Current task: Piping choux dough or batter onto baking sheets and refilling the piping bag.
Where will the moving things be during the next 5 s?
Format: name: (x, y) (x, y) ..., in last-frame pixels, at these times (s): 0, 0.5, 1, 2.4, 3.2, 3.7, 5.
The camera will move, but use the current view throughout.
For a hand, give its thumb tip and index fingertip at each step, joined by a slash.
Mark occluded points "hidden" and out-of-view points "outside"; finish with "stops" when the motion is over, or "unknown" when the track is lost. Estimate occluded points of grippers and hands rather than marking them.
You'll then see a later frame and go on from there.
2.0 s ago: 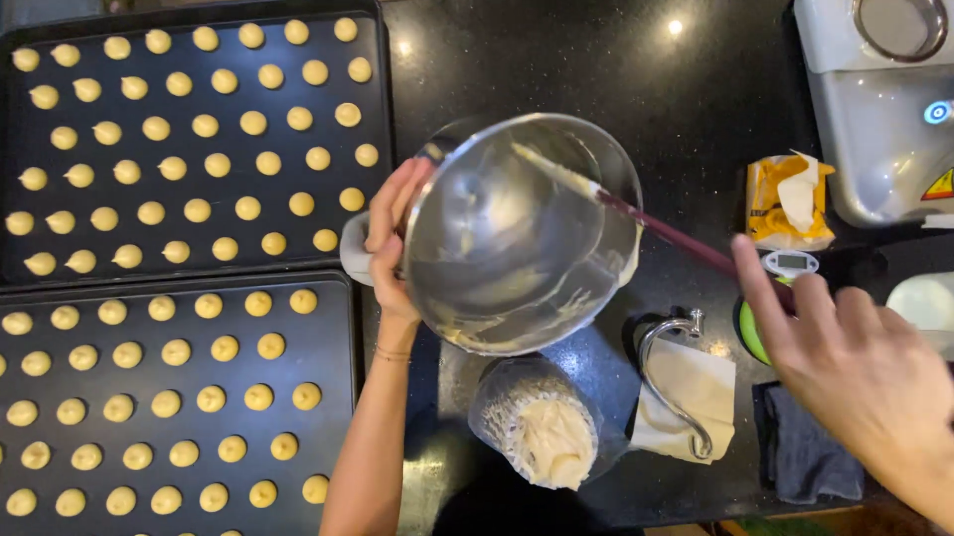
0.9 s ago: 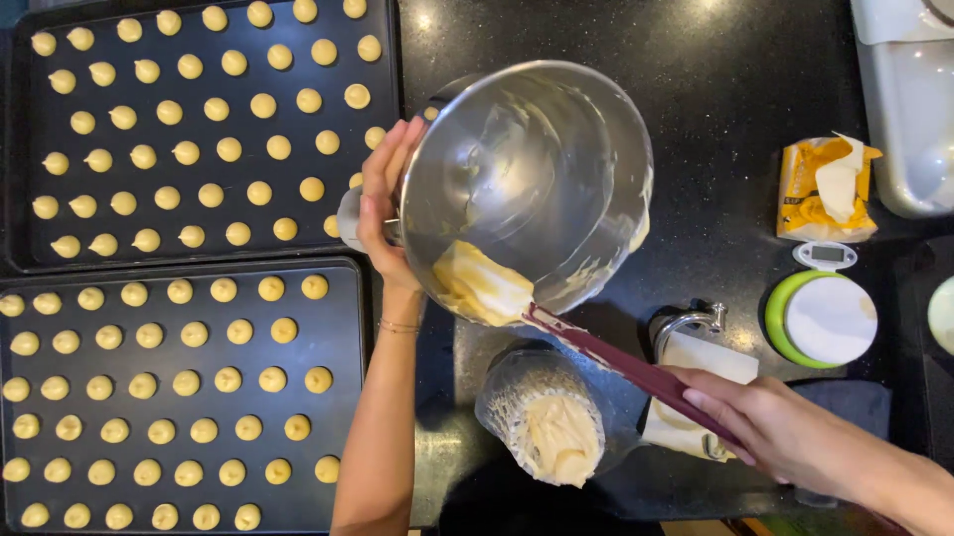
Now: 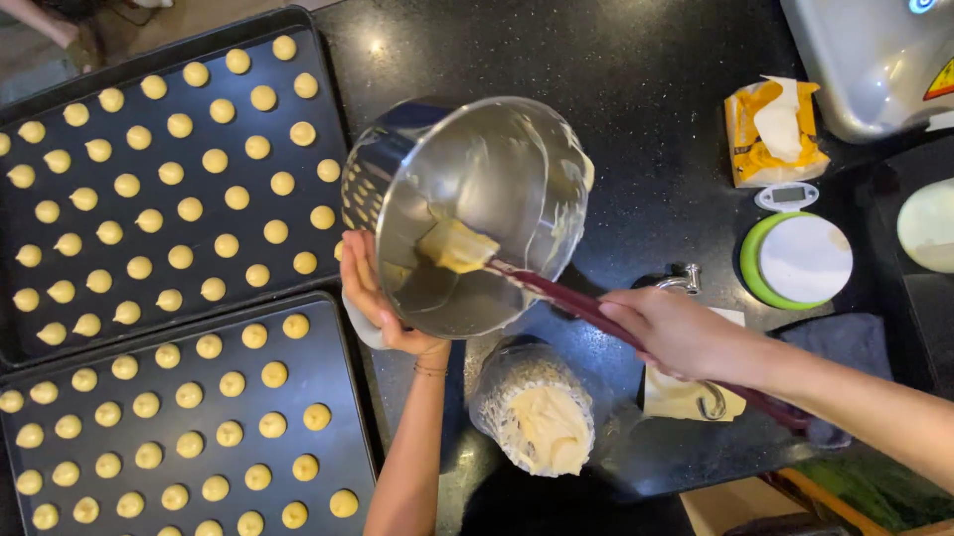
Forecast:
stainless steel mixing bowl: (474, 216) (470, 166) (474, 173) (491, 222) (435, 212) (439, 187) (437, 258)
spatula with maroon handle: (574, 302) (530, 317) (494, 362) (587, 217) (549, 328) (535, 352) (658, 487)
clear piping bag of batter: (538, 417) (538, 417) (538, 417) (538, 417) (538, 417) (538, 417) (555, 431)
left hand: (387, 310)/(347, 246) (389, 286)/(336, 232) (391, 303)/(334, 248) (503, 104)/(520, 122) (407, 98)/(455, 106) (344, 73)/(396, 54) (477, 412)/(499, 396)
right hand: (599, 308)/(592, 327) (562, 335)/(552, 345) (555, 413)/(513, 411) (685, 241)/(641, 192) (599, 346)/(569, 334) (609, 392)/(573, 376) outside/(736, 512)

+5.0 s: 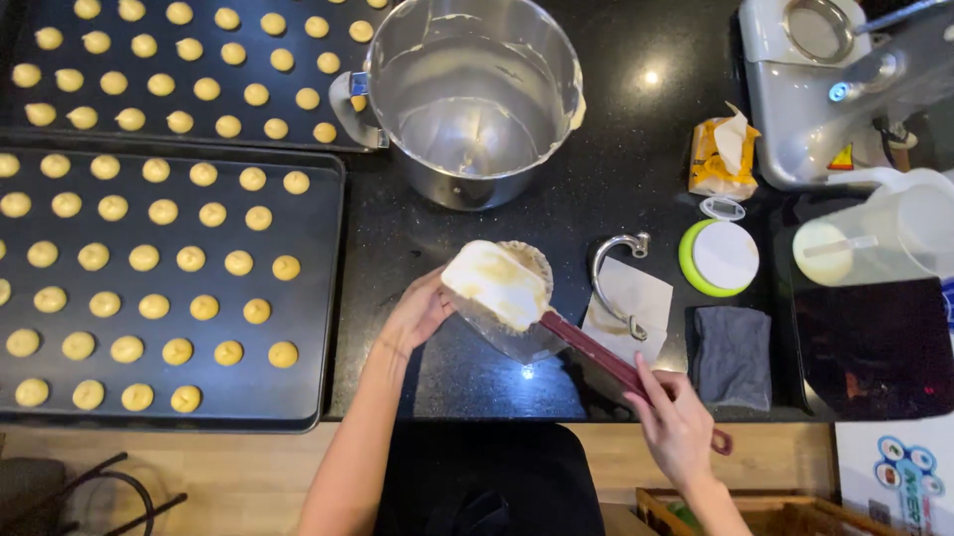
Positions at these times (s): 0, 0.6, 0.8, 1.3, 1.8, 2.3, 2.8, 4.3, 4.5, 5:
stainless steel mixing bowl: (473, 97) (473, 97) (473, 97) (469, 89) (486, 101) (494, 91) (512, 99) (533, 89) (531, 76) (491, 88)
spatula with maroon handle: (581, 342) (664, 390) (689, 389) (610, 174) (615, 212) (680, 328) (686, 238) (601, 224) (592, 225) (567, 330)
clear piping bag of batter: (507, 298) (501, 286) (493, 290) (481, 288) stops
left hand: (446, 269)/(466, 268) (445, 259)/(449, 259) (450, 254)/(460, 254) (361, 135)/(370, 111) (381, 56)/(380, 10) (390, 58)/(387, 9) (410, 62)/(402, 10) outside outside (385, 50)/(394, 29)
right hand: (627, 395)/(637, 357) (731, 449)/(729, 391) (798, 466)/(794, 413) (666, 253)/(671, 204) (714, 281)/(678, 214) (834, 423)/(826, 359) (739, 305)/(741, 285) (666, 266)/(645, 255) (638, 260)/(618, 253) (610, 446)/(627, 405)

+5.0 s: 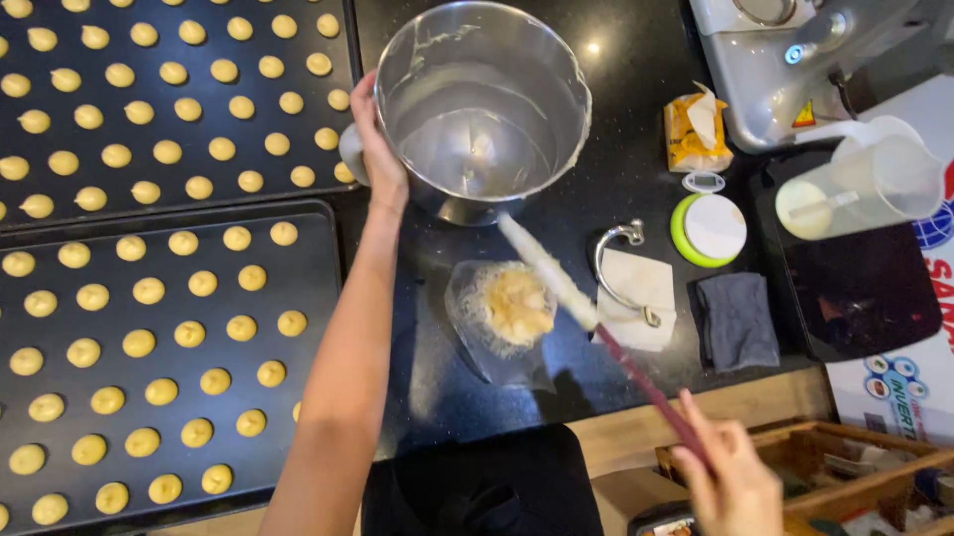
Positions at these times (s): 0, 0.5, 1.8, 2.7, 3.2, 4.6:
spatula with maroon handle: (611, 345) (559, 394) (695, 237) (584, 132) stops
clear piping bag of batter: (507, 310) (513, 313) (502, 313) (496, 317) (535, 308) (666, 480)
left hand: (373, 95)/(376, 71) (455, 282)/(470, 283) (450, 298)/(460, 291) (406, 299)/(449, 293) (468, 290)/(501, 266) outside/(799, 480)
right hand: (675, 451)/(684, 409) (593, 470)/(612, 434) (808, 324)/(828, 282) (544, 349)/(530, 348) (634, 331)/(596, 294) outside

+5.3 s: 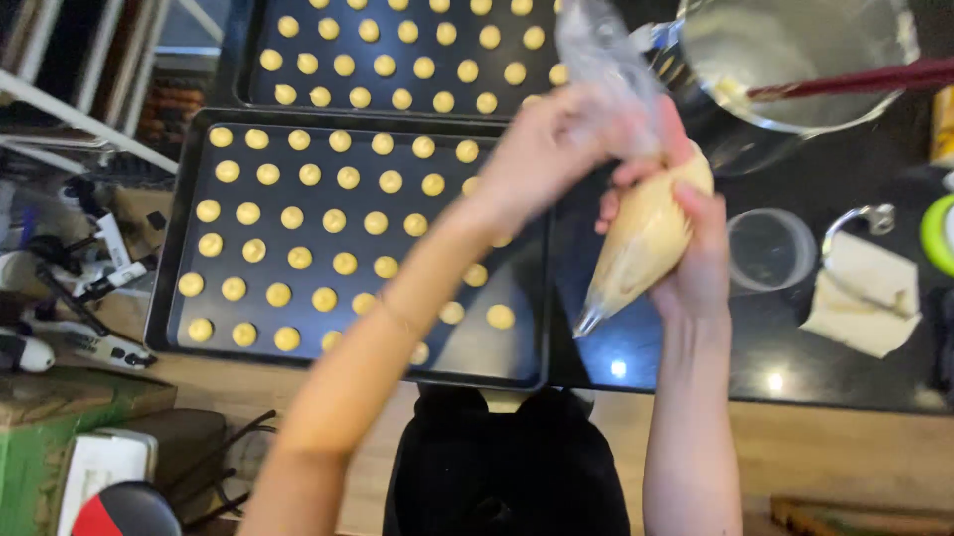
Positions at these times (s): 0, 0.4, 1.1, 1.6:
clear piping bag of batter: (653, 216) (576, 343) (543, 386) (538, 390)
left hand: (629, 119)/(635, 127) (563, 443)/(568, 377) (498, 378)/(536, 382) (496, 383)/(534, 392)
right hand: (687, 182)/(656, 122) (577, 315)/(567, 322) (545, 365)/(528, 374) (546, 379)/(525, 391)

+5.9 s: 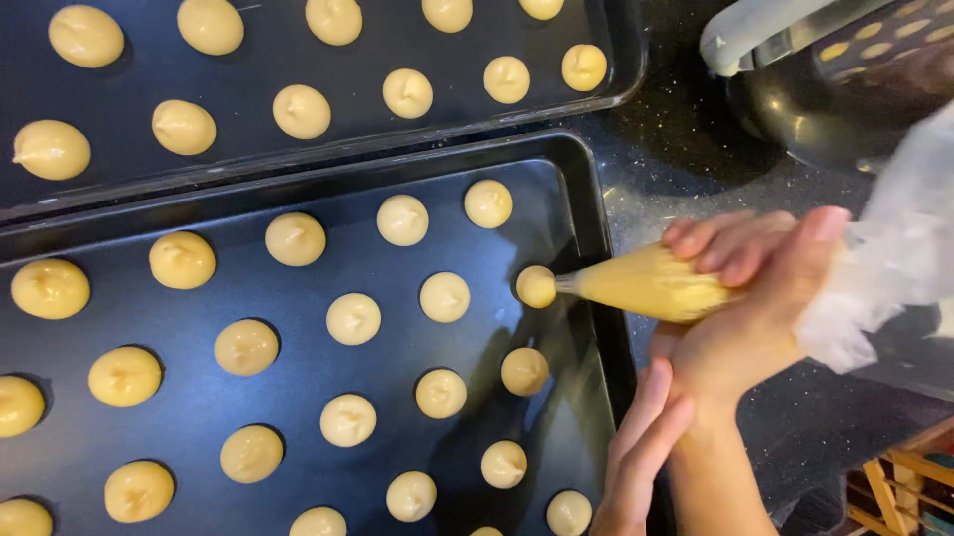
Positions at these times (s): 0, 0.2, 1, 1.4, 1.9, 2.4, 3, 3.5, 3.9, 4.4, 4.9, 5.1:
clear piping bag of batter: (693, 278) (852, 338) outside outside outside outside outside outside (685, 535) outside outside outside
right hand: (852, 243)/(747, 295) outside/(941, 363) outside outside outside outside outside outside (751, 499)/outside outside outside outside

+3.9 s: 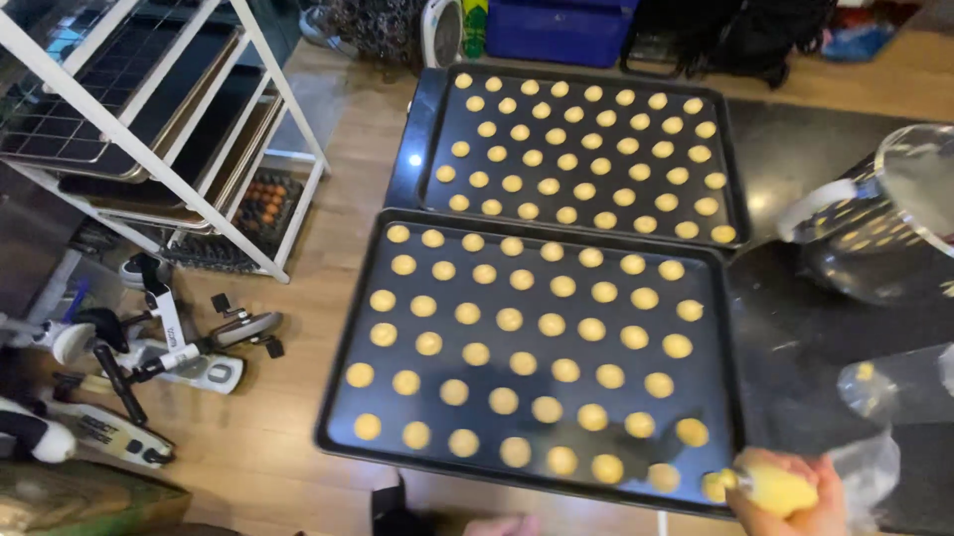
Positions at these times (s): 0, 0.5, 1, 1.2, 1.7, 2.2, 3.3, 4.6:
clear piping bag of batter: (783, 485) outside outside (647, 517) (636, 486) (641, 505) (380, 412) (339, 408)
right hand: (830, 462)/(809, 486) (687, 523)/outside outside (691, 506)/(673, 520) (668, 474)/(656, 487) (675, 493)/(662, 500) (420, 383)/(401, 409) (344, 395)/(352, 418)

